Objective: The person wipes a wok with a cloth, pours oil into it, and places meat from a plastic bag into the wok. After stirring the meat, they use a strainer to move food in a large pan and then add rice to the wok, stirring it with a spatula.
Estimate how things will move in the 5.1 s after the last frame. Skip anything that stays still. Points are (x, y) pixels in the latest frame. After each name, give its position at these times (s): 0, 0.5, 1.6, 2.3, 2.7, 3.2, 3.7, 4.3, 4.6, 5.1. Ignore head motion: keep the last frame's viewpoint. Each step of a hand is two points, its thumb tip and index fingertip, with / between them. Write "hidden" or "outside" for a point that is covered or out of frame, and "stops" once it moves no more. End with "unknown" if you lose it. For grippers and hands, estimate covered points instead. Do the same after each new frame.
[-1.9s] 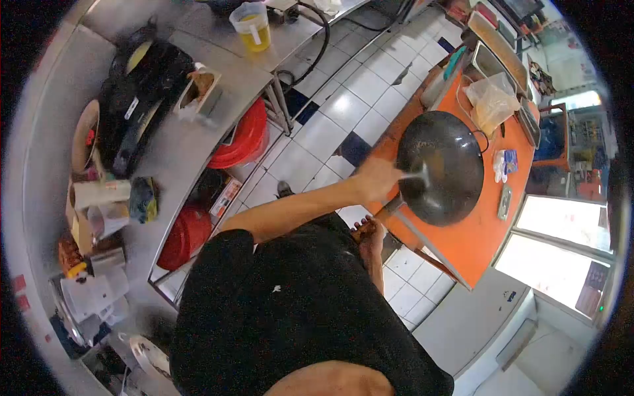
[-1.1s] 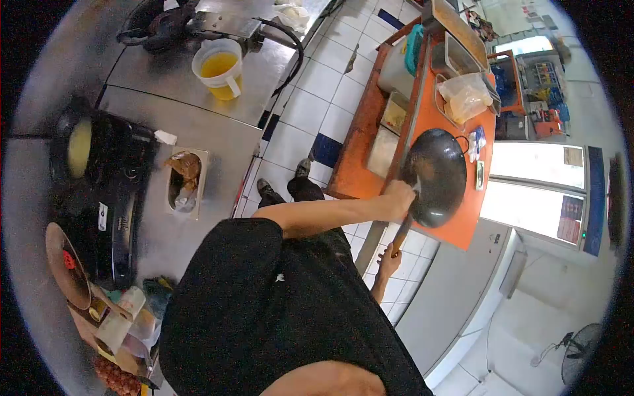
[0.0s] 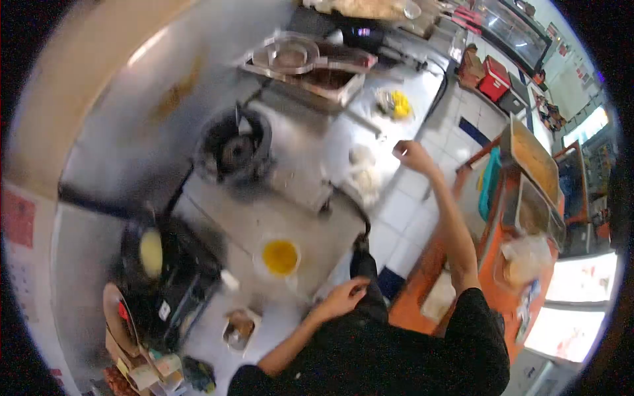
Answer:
small dark sauce packet: hidden hidden (387, 89) (414, 115) (399, 131) (390, 129) (393, 123) (396, 122) (396, 124) (392, 127)
black-handled scissors: (378, 141) (378, 141) (374, 132) (384, 124) (376, 123) (370, 121) (376, 117) (385, 113) (386, 115) (383, 117)
left hand: (366, 292)/(368, 281) (387, 209)/(385, 203) (385, 138)/(383, 133) (384, 129)/(378, 121) (369, 126)/(371, 117) (364, 126)/(367, 114) (370, 122)/(373, 113) (379, 117)/(382, 108) (383, 118)/(385, 110) (383, 121)/(380, 116)
right hand: (395, 150)/(398, 148) (385, 86)/(385, 83) (386, 82)/(387, 83) (419, 103)/(413, 104) (401, 120)/(398, 121) (393, 121)/(388, 120) (396, 114)/(391, 115) (397, 113)/(393, 113) (394, 117)/(391, 117) (392, 120)/(390, 122)

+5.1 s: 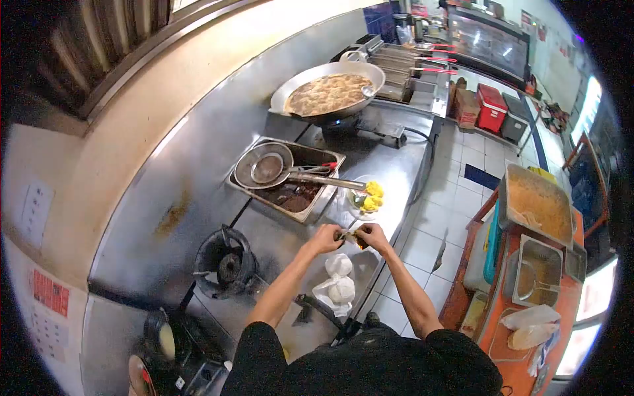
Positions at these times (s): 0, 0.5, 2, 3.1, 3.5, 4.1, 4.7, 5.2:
small dark sauce packet: (359, 239) (402, 262) outside outside outside outside outside outside
left hand: (342, 241)/(340, 234) (352, 231)/(350, 230) outside outside outside outside outside outside
right hand: (357, 232)/(357, 233) (408, 256)/(405, 253) outside outside outside outside outside outside

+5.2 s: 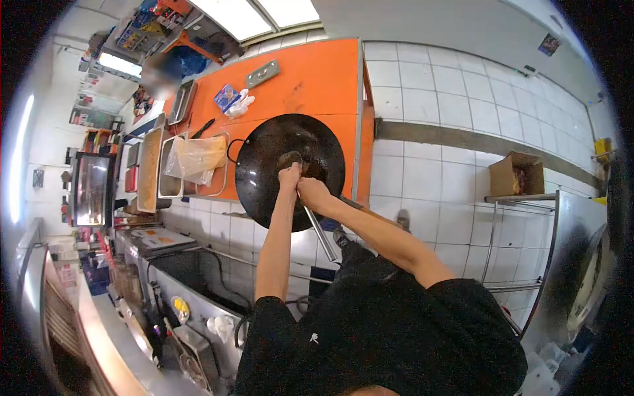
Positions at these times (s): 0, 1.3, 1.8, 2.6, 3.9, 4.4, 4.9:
small wire-handled mesh strainer: hidden hidden (157, 382) (170, 362) (139, 374) (115, 312) (117, 313)
left hand: (297, 161)/(302, 172) (276, 203)/(271, 192) (153, 290)/(154, 282) (171, 341)/(177, 346) (140, 351)/(145, 354) (121, 323)/(119, 325) (128, 316)/(128, 317)
right hand: (301, 193)/(302, 190) (497, 173)/(498, 171) (173, 246)/(175, 240) (155, 276)/(157, 275) (148, 285)/(149, 282) (148, 282)/(148, 280) (147, 280)/(147, 279)

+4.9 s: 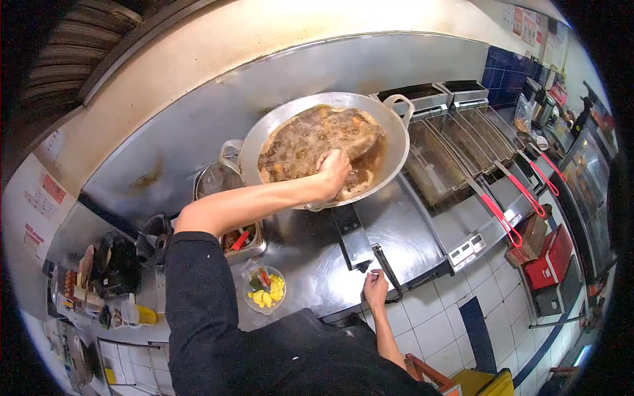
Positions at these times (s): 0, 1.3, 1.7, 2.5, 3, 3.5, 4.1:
small wire-handled mesh strainer: (362, 142) (312, 169) (349, 146) (301, 147) (249, 153) (267, 158) (295, 153)
left hand: (332, 176)/(330, 172) (251, 194)/(270, 173) (314, 171)/(322, 158) (243, 186)/(251, 166) (181, 202)/(188, 182) (220, 182)/(228, 171) (253, 180)/(259, 170)
right hand: (370, 274)/(373, 273) (384, 273)/(385, 273) (388, 281)/(387, 282) (365, 232)/(366, 231) (320, 196)/(317, 186) (314, 194)/(317, 187) (329, 194)/(329, 187)

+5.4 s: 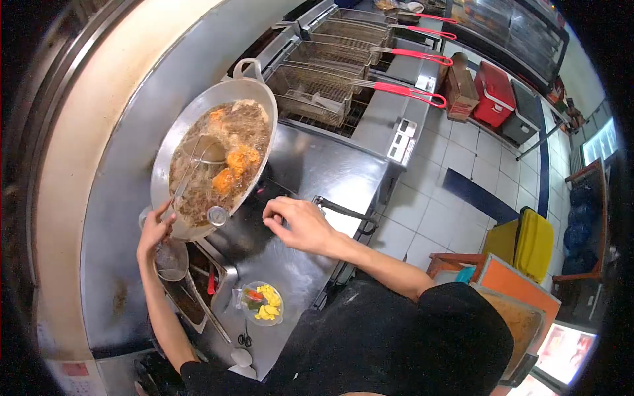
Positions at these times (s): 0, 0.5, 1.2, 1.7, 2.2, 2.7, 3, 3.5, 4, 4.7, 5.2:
small wire-handled mesh strainer: (208, 151) (205, 153) (217, 142) (190, 186) (167, 205) (148, 253) (167, 248) (170, 242) stops
round dial thermometer: (217, 216) (217, 216) (217, 216) (217, 216) (217, 219) (210, 224) (182, 276) hidden hidden hidden hidden
left hand: (174, 217)/(172, 200) (170, 219)/(166, 200) (165, 225)/(167, 205) (148, 289)/(142, 271) (179, 316)/(172, 303) (173, 321)/(171, 310) (176, 300)/(179, 293) outside outside outside outside
right hand: (271, 221)/(272, 217) (277, 246)/(277, 240) (237, 280)/(239, 276) (220, 236)/(219, 229) (207, 212)/(211, 206) (205, 216)/(210, 209) (187, 279)/(191, 273) outside outside outside outside

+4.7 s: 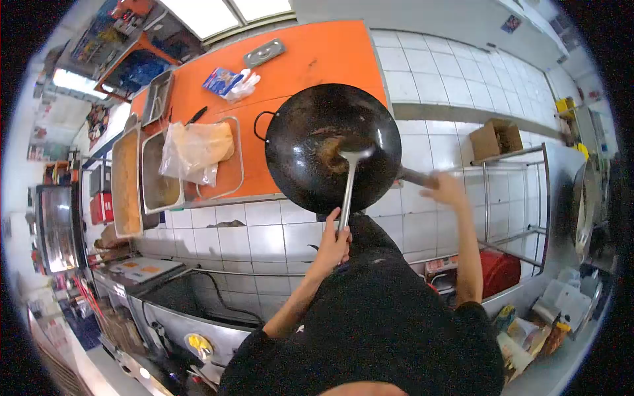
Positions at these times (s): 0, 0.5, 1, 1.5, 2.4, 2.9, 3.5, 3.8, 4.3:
black wok with wooden handle: (333, 148) (327, 146) (331, 145) (330, 147) (332, 147) (332, 149) (312, 160) (210, 256) outside
metal spatula: (350, 186) (328, 218) (359, 180) (356, 205) (388, 207) (388, 197) (397, 246) (326, 309) outside
left hand: (345, 231)/(337, 212) (335, 251)/(324, 232) (371, 215)/(354, 201) (373, 227)/(358, 212) (403, 224)/(386, 213) (392, 213)/(384, 201) (364, 352)/(362, 341) (312, 350)/(314, 346) (301, 361)/(305, 355)
right hand: (424, 190)/(433, 178) (380, 234)/(388, 231) (398, 229)/(405, 229) (399, 230)/(405, 229) (400, 229)/(405, 228) (409, 220)/(412, 218) (436, 251)/(439, 249) (410, 324)/(402, 315) outside/(303, 395)

